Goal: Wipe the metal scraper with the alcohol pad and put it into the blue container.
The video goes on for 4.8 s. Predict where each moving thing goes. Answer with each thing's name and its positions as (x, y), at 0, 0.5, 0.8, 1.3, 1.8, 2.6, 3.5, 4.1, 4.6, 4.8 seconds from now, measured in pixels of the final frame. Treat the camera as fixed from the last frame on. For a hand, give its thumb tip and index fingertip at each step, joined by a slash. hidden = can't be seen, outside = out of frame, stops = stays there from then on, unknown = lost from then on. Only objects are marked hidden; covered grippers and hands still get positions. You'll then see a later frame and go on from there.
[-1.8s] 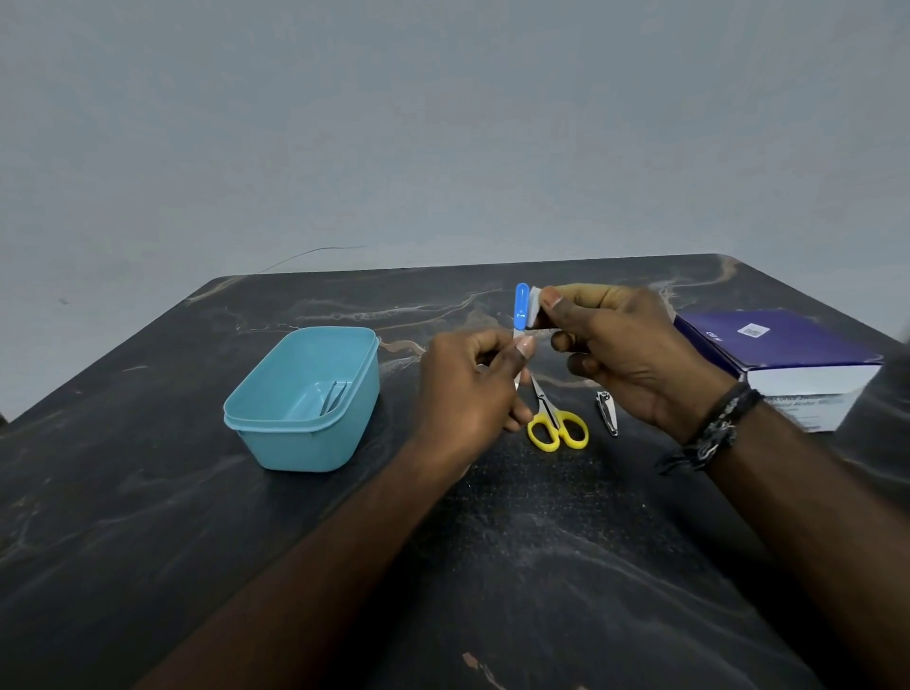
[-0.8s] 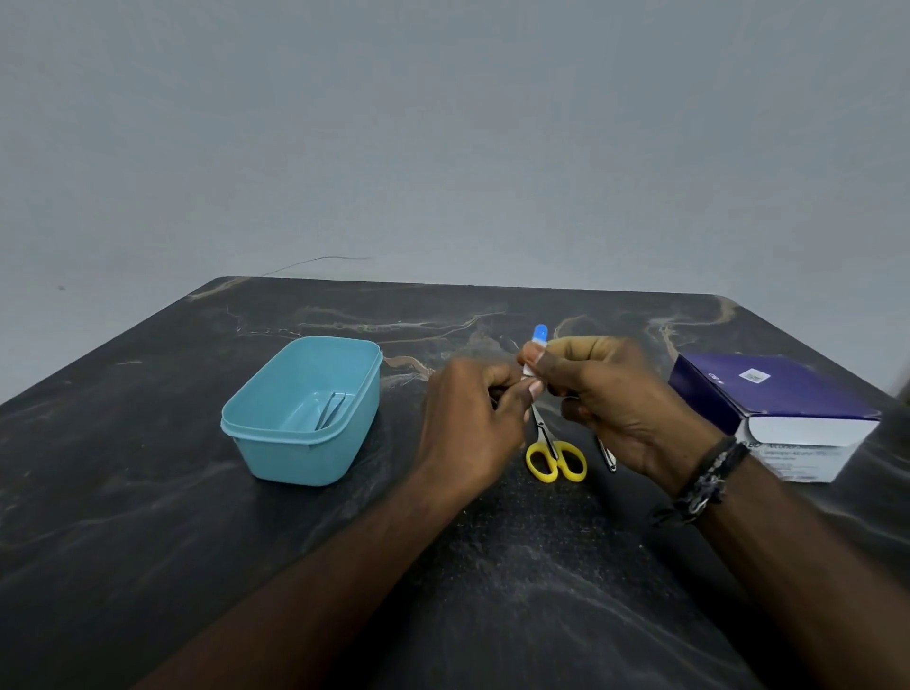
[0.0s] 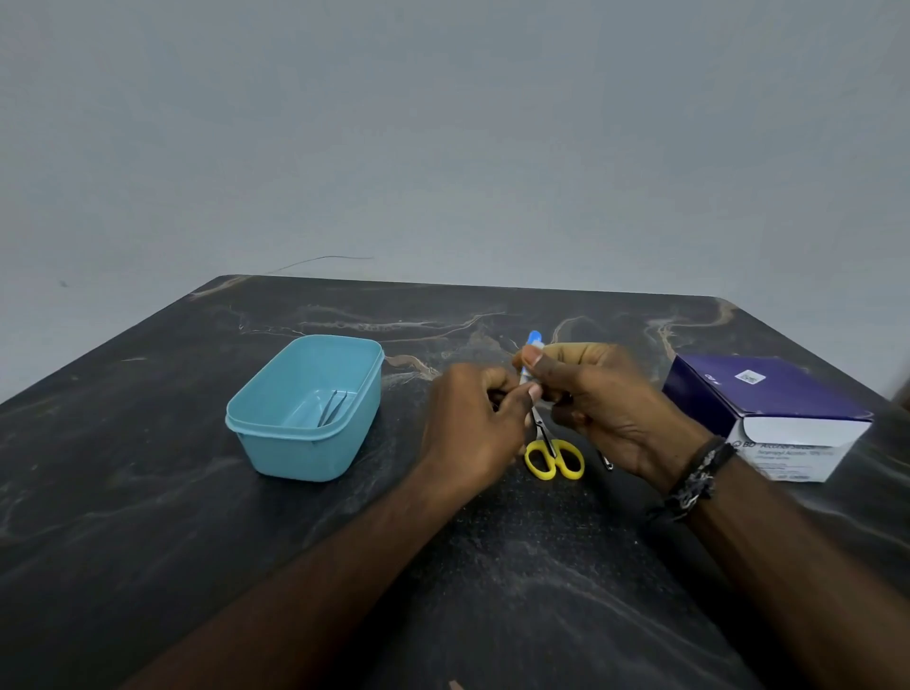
metal scraper with blue handle: (525, 377) (520, 369) (523, 354) (523, 376) (527, 381) (529, 366) (491, 345) (490, 343) (310, 344) (323, 396)
white alcohol pad: (533, 351) (530, 346) (524, 347) (542, 332) (543, 345) (538, 354) (516, 378) (505, 424) (547, 342) (560, 331)
left hand: (533, 381)/(531, 406) (519, 376)/(519, 405) (519, 369)/(517, 375) (538, 386)/(523, 399) (542, 389)/(519, 401) (532, 372)/(526, 385) (499, 305)/(485, 353) (490, 291)/(480, 347) (352, 332)/(294, 328) (348, 384)/(306, 370)
right hand: (523, 351)/(514, 375) (519, 347)/(512, 367) (516, 348)/(513, 368) (541, 328)/(524, 342) (541, 324)/(532, 347) (534, 329)/(533, 360) (508, 370)/(498, 392) (487, 429)/(497, 441) (535, 317)/(536, 355) (559, 304)/(552, 332)

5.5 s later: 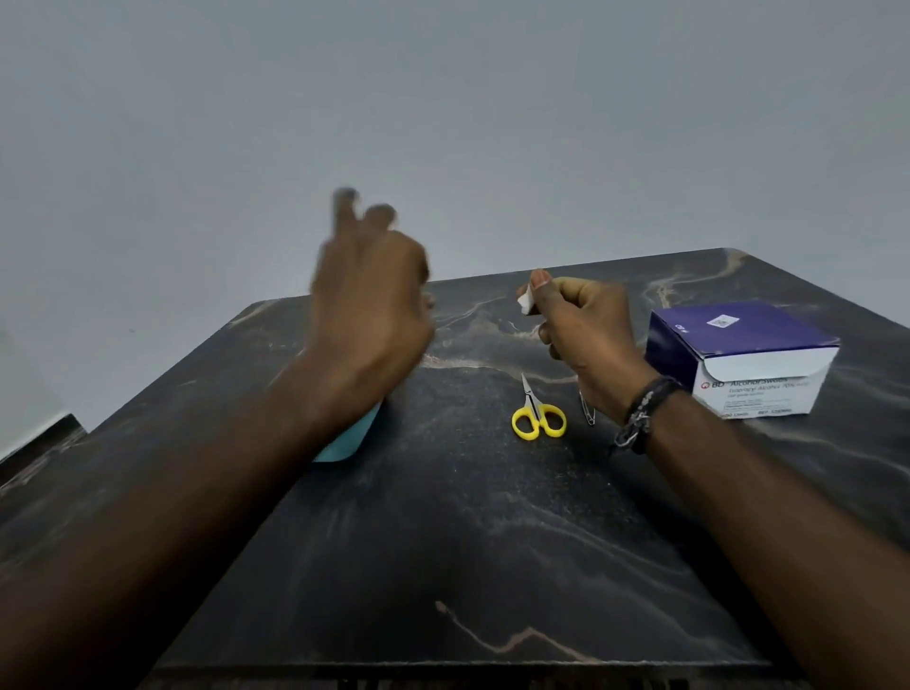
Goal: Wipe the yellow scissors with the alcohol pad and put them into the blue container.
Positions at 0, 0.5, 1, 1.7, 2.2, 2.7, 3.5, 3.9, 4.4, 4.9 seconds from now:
white alcohol pad: (526, 300) (535, 293) (540, 314) (512, 373) (494, 382) (499, 351) (502, 315) (509, 308) (504, 318) (496, 341)
yellow-handled scissors: (535, 408) (535, 408) (512, 337) (475, 305) (470, 309) (442, 312) (461, 323) (465, 322) (479, 341) (477, 341)
left hand: (418, 297)/(415, 285) (517, 415)/(496, 419) (490, 346)/(497, 366) (425, 292)/(422, 276) (461, 300)/(456, 299) (440, 289)/(454, 303) (460, 298)/(467, 314) (467, 299)/(472, 315) (484, 325)/(470, 318) (478, 324)/(476, 319)
right hand: (539, 270)/(520, 299) (552, 264)/(529, 291) (546, 284)/(536, 292) (492, 345)/(491, 366) (473, 353)/(470, 374) (495, 330)/(491, 335) (511, 316)/(508, 306) (511, 316)/(509, 314) (514, 316)/(507, 312) (507, 333)/(488, 332)

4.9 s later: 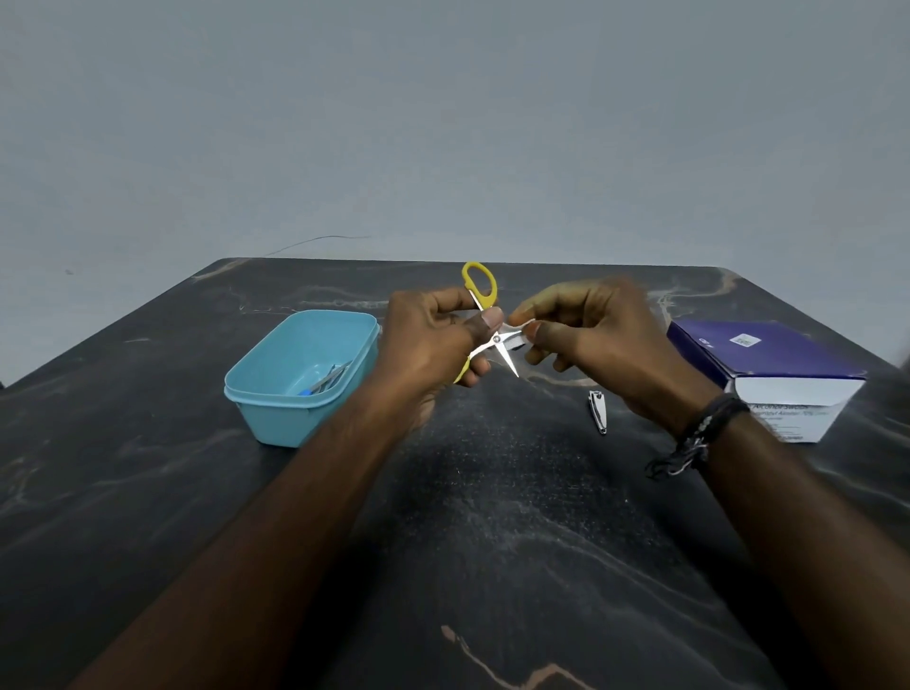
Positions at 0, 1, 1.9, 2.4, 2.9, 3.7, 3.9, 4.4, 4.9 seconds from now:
white alcohol pad: (516, 334) (523, 353) (515, 354) (512, 356) (516, 354) (506, 320) (499, 321) (501, 320) (491, 335)
yellow-handled scissors: (491, 331) (492, 343) (497, 348) (500, 352) (497, 350) (472, 305) (468, 306) (471, 306) (479, 316)
left hand: (496, 313)/(491, 307) (498, 320)/(502, 316) (501, 326)/(507, 324) (505, 329)/(510, 331) (503, 329)/(506, 331) (468, 279)/(472, 289) (468, 280)/(470, 287) (469, 280)/(471, 290) (482, 286)/(482, 292)
right hand: (528, 326)/(511, 324) (518, 353)/(524, 332) (517, 357)/(519, 312) (513, 360)/(515, 315) (520, 359)/(519, 317) (509, 311)/(510, 312) (506, 311)/(507, 314) (504, 311)/(511, 311) (491, 327)/(494, 324)

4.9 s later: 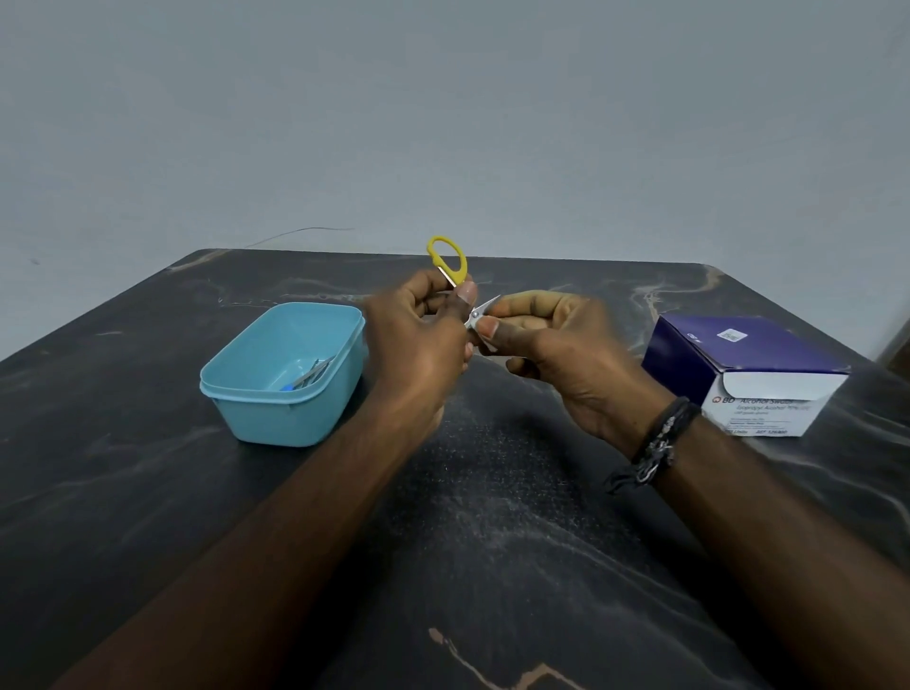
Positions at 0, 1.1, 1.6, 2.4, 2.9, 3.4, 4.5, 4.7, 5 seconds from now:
white alcohol pad: (479, 329) (480, 332) (483, 334) (527, 312) (527, 297) (514, 304) (523, 295) (518, 300) (531, 295)
yellow-handled scissors: (468, 309) (440, 293) (464, 310) (465, 310) (499, 327) (506, 327) (513, 336) stops
left hand: (471, 279)/(471, 285) (439, 265)/(443, 275) (465, 280)/(465, 290) (463, 295)/(473, 287) (500, 341)/(494, 291) (506, 339)/(501, 285) (511, 351)/(506, 296) (511, 351)/(504, 292) (515, 358)/(512, 298)
right hand: (480, 321)/(483, 317) (478, 326)/(497, 303) (479, 326)/(495, 308) (521, 302)/(531, 290) (529, 284)/(526, 276) (524, 297)/(516, 292) (513, 297)/(526, 287) (508, 308)/(512, 299) (517, 295)/(528, 290)

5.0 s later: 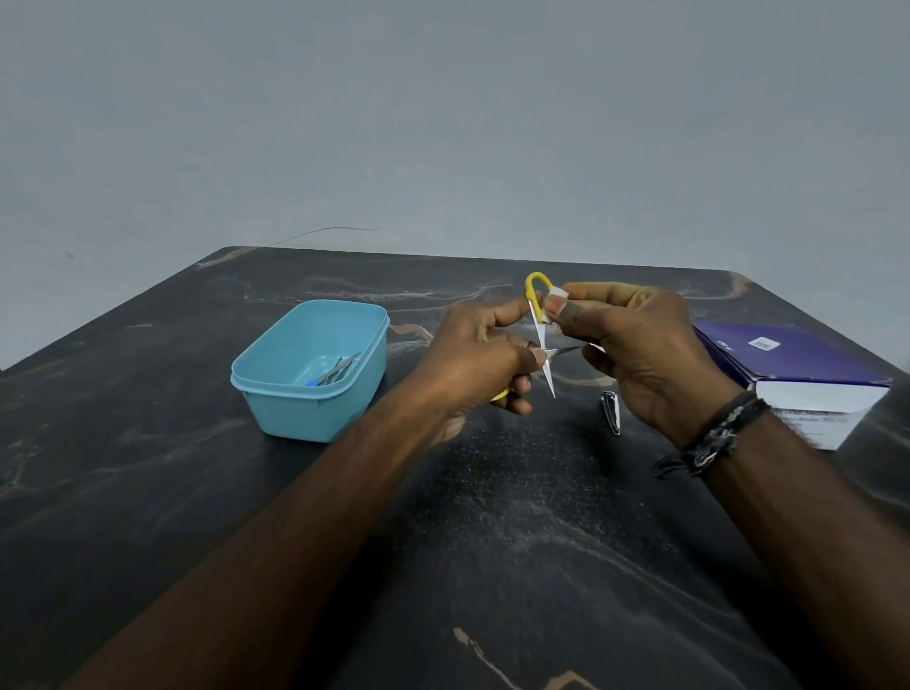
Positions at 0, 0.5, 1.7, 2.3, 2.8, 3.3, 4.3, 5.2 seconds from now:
white alcohol pad: (557, 297) (563, 301) (523, 324) (551, 302) (536, 346) (522, 368) (516, 356) (517, 354)
yellow-handled scissors: (542, 344) (544, 364) (475, 280) (483, 292) (485, 289) (508, 315) (513, 321) (513, 323)
left hand: (540, 361)/(537, 300) (539, 378)/(540, 313) (479, 279)/(464, 275) (477, 291)/(472, 284) (476, 290)/(472, 274) (501, 309)/(490, 293) (503, 309)/(494, 302) (499, 305)/(498, 302)
right hand: (544, 297)/(554, 293) (550, 300)/(559, 293) (519, 318)/(521, 319) (549, 297)/(558, 292) (529, 343)/(539, 329) (513, 365)/(519, 354) (510, 354)/(521, 342) (513, 353)/(523, 344)

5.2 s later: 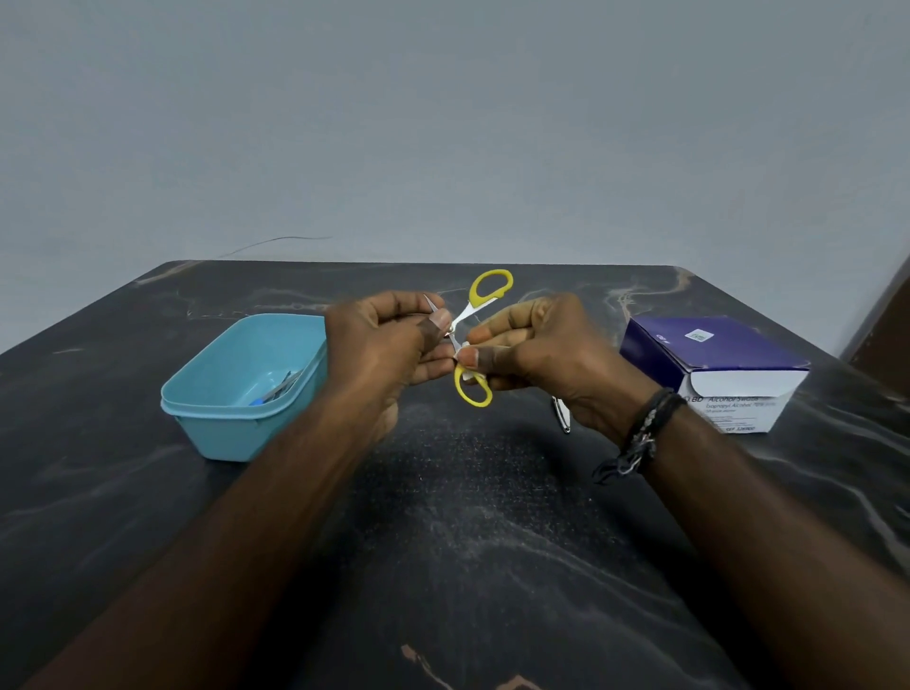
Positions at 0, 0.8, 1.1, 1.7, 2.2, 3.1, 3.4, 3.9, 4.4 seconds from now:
white alcohol pad: (465, 359) (467, 329) (468, 323) (473, 320) (478, 316) (482, 312) (502, 299) (513, 293) (521, 291)
yellow-handled scissors: (459, 329) (464, 334) (458, 327) (464, 333) (474, 337) (472, 346) (474, 348) (478, 351) (479, 355)
left hand: (445, 310)/(443, 308) (448, 316)/(444, 318) (441, 311)/(437, 311) (450, 316)/(443, 314) (458, 323)/(453, 321) (463, 328)/(454, 326) (463, 331)/(457, 328) (466, 334)/(462, 331) (467, 336)/(465, 333)
right hand: (460, 359)/(471, 348) (460, 327)/(482, 324) (472, 324)/(477, 317) (473, 323)/(479, 312) (469, 317)/(465, 331) (476, 309)/(473, 329) (493, 295)/(490, 315) (505, 289)/(501, 305) (509, 286)/(507, 304)

